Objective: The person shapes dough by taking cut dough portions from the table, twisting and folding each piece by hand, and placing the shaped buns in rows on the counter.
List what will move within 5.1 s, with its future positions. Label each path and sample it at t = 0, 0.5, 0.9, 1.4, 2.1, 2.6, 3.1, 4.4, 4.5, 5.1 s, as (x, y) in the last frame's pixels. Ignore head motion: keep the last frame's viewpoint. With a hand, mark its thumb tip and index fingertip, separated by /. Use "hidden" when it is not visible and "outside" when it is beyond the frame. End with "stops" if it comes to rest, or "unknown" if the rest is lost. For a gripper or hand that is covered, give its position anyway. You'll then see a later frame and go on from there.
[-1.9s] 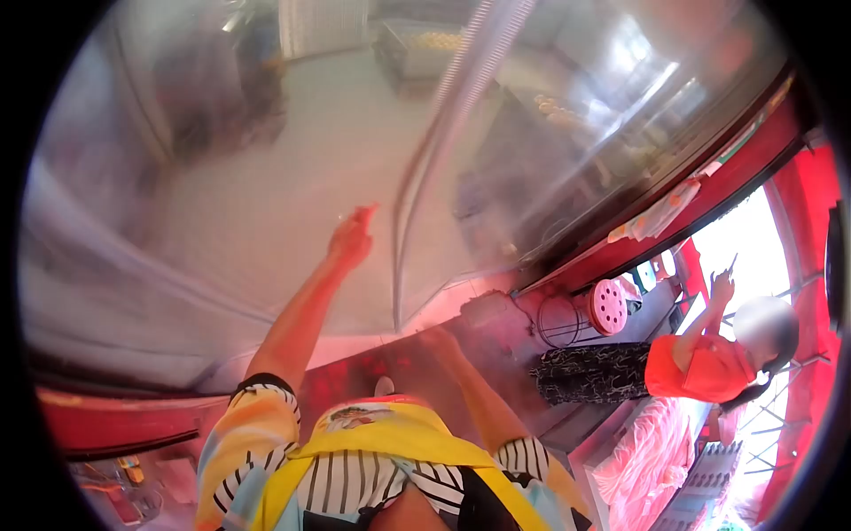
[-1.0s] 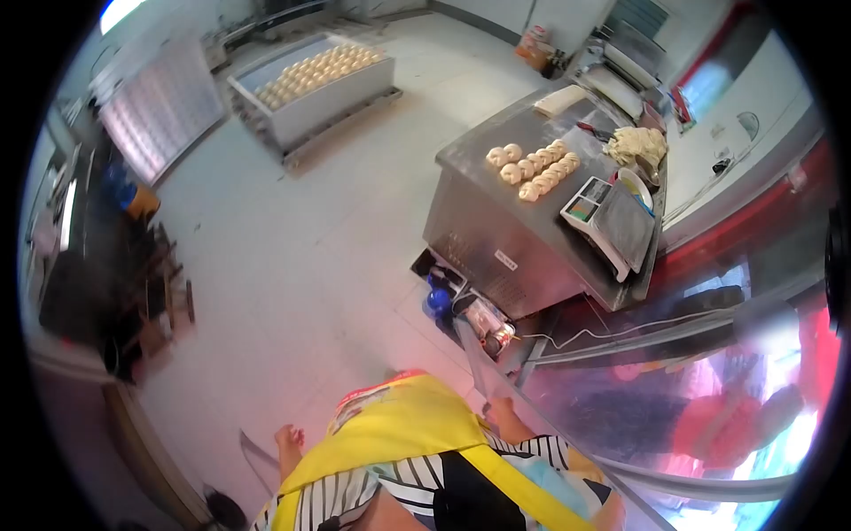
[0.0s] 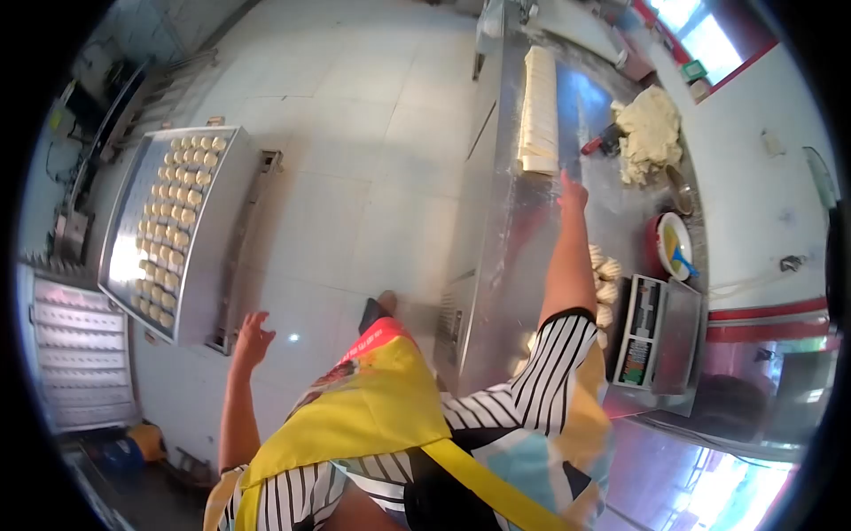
layered dough portion: (537, 166) (536, 164) (546, 152) (579, 166) (592, 157) (598, 141) (614, 187) (563, 247) (565, 246) (545, 254)
left hand: (270, 331)/(267, 314) (330, 179)/(335, 167) (527, 139)/(526, 154) (605, 151)/(587, 171) (613, 158)/(600, 172) (606, 138)/(602, 149) (620, 179)/(614, 186) (569, 238)/(574, 244) (574, 239)/(580, 246) (545, 248)/(550, 249)
right hand: (559, 168)/(565, 178) (543, 159)/(557, 163) (556, 158)/(550, 163) (604, 188)/(603, 183) (603, 173)/(611, 172) (643, 167)/(640, 174) (611, 186)/(621, 195) (578, 253)/(569, 253) (576, 256)/(563, 253) (541, 262)/(545, 267)

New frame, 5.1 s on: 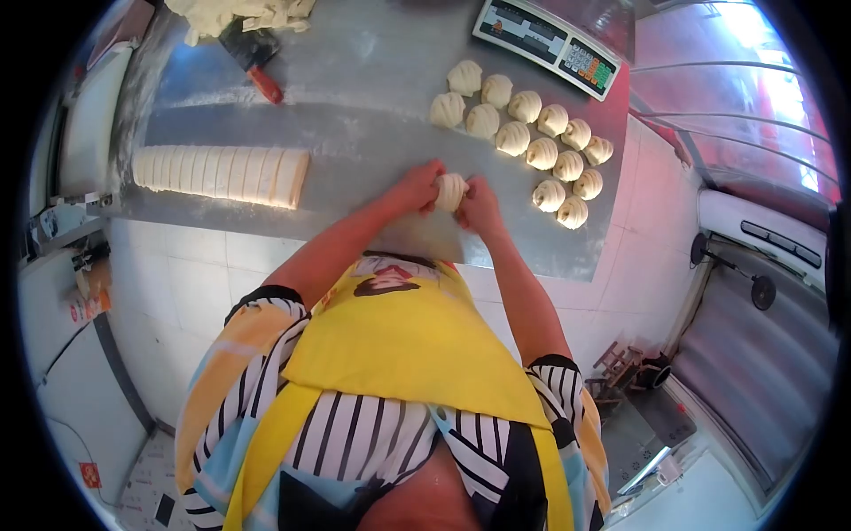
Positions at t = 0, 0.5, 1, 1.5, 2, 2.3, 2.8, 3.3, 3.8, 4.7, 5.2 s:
layered dough portion: (449, 192) (450, 189) (524, 185) stops
layered dough portion: (293, 179) (293, 179) (293, 179) (293, 179) (333, 162) (361, 171) (356, 216) (332, 243) (348, 153) (401, 175) (403, 180)
left hand: (441, 190)/(440, 178) (439, 190)/(439, 177) (514, 186)/(511, 176) (376, 209)/(379, 202) (330, 180)/(341, 166) (347, 163)/(370, 160) (343, 181)/(372, 202) (324, 237)/(340, 230) (322, 149)/(326, 147) (387, 185)/(387, 175) (385, 177)/(386, 167)
right hand: (458, 197)/(463, 191) (464, 191)/(469, 185) (557, 227)/(557, 220) (334, 169)/(343, 150) (331, 168)/(344, 152) (389, 183)/(397, 153) (375, 204)/(360, 180) (366, 94)/(362, 87) (345, 176)/(347, 143) (393, 172)/(391, 159) (394, 164)/(395, 173)

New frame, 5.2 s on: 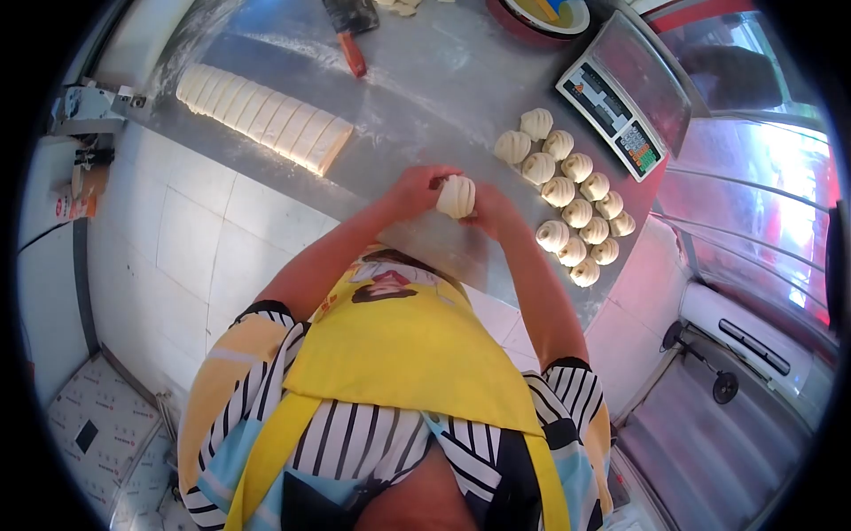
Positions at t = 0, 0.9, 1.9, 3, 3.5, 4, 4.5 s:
layered dough portion: (456, 196) (454, 202) (643, 92) (642, 89) (511, 206) (532, 208) (532, 208)
left hand: (449, 189)/(452, 180) (438, 196)/(440, 185) (464, 138)/(461, 129) (462, 121)/(461, 117) (488, 208)/(491, 193) (430, 200)/(434, 190) (357, 177)/(365, 169)
right hand: (460, 179)/(454, 187) (459, 205)/(468, 201) (664, 108)/(665, 106) (630, 90)/(646, 80) (498, 218)/(522, 187) (481, 193)/(499, 165) (315, 147)/(330, 129)

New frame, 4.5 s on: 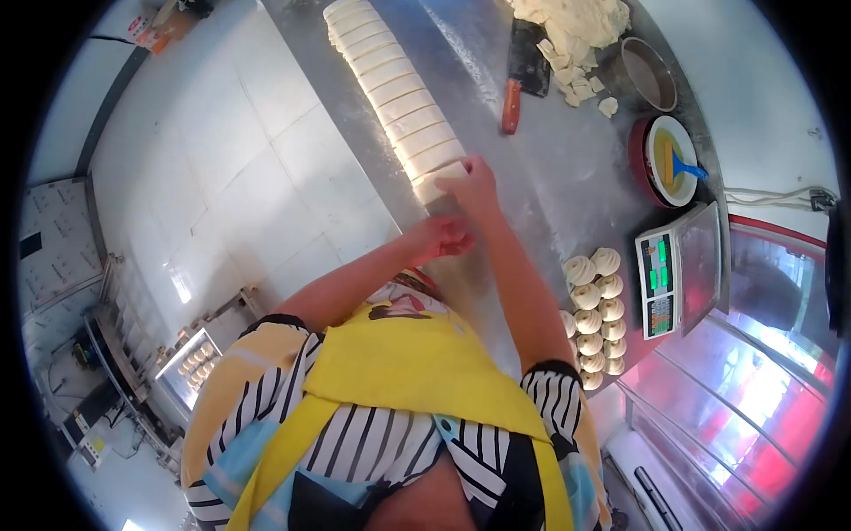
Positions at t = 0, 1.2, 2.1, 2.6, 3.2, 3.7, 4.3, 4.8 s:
layered dough portion: (440, 183) (460, 299) (531, 265) (533, 276) (530, 284) (512, 281) (512, 274) (558, 297)
left hand: (460, 228)/(467, 222) (499, 308)/(474, 315) (535, 244)/(531, 250) (527, 264)/(530, 260) (528, 280)/(534, 273) (504, 274)/(512, 267) (510, 264)/(521, 253) (555, 290)/(556, 281)
right hand: (443, 178)/(462, 168) (515, 288)/(516, 271) (536, 280)/(551, 266) (537, 302)/(545, 285) (549, 276)/(530, 275) (515, 290)/(519, 283) (524, 283)/(528, 281) (552, 342)/(555, 336)

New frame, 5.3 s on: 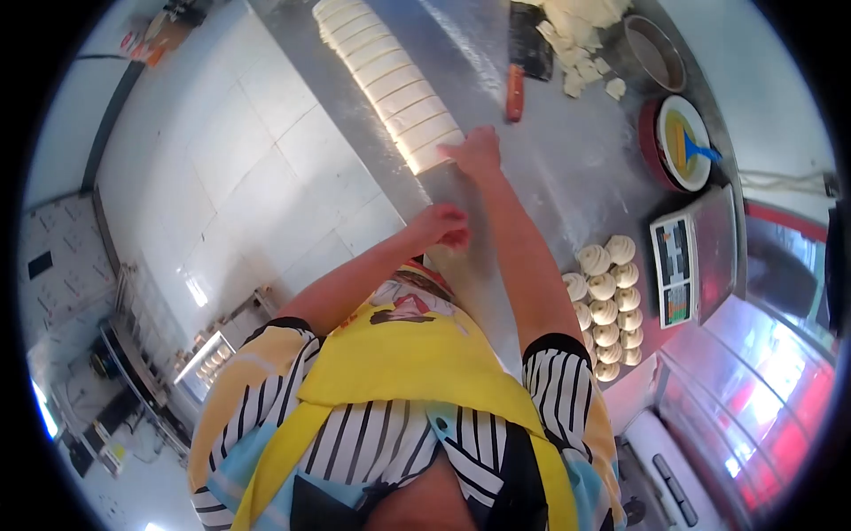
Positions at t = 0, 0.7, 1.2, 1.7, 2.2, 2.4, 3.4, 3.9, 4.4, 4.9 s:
layered dough portion: (436, 151) (537, 268) (491, 287) (526, 220) (549, 260) (546, 261) (520, 269) (515, 272) (555, 272) (566, 265)
left hand: (464, 221)/(469, 216) (540, 251)/(540, 276) (518, 279)/(509, 293) (524, 196)/(527, 193) (543, 237)/(548, 222) (538, 240)/(540, 228) (511, 261)/(515, 253) (504, 262)/(507, 252) (541, 259)/(546, 249) (486, 245)/(489, 236)
right hand: (448, 148)/(470, 137) (557, 277)/(565, 233) (541, 267)/(545, 244) (534, 236)/(543, 214) (542, 268)/(554, 252) (540, 282)/(549, 266) (523, 273)/(519, 270) (517, 282)/(524, 274) (545, 297)/(553, 288) (496, 176)/(508, 170)

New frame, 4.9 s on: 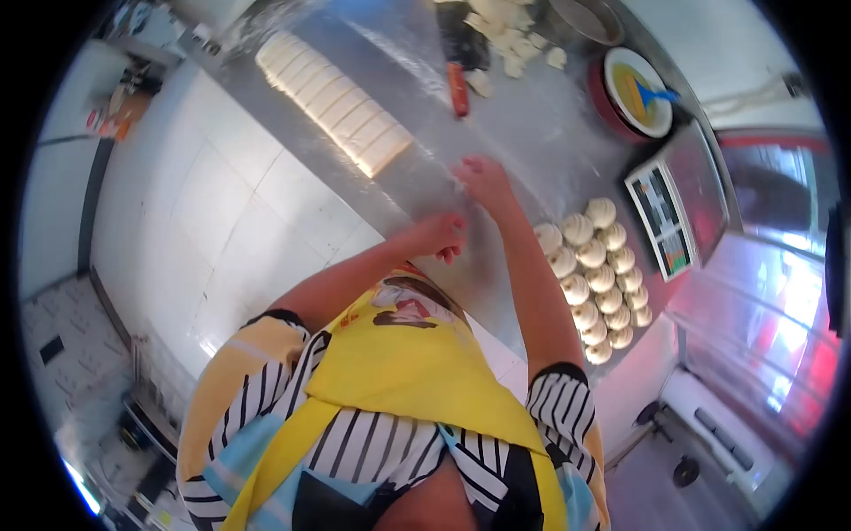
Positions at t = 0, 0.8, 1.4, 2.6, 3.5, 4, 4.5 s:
layered dough portion: (386, 151) (469, 230) (448, 259) (489, 208) (493, 237) (486, 227) (481, 235)
left hand: (462, 239)/(465, 230) (475, 225)/(492, 230) (473, 238)/(470, 271) (489, 195)/(487, 193) (483, 233)/(487, 225) (475, 223)/(479, 214) (467, 228)/(474, 218)
right hand: (454, 171)/(466, 164) (503, 256)/(516, 228) (475, 267)/(477, 240) (494, 227)/(504, 211) (505, 220)/(501, 221) (493, 231)/(489, 230) (485, 246)/(490, 238)

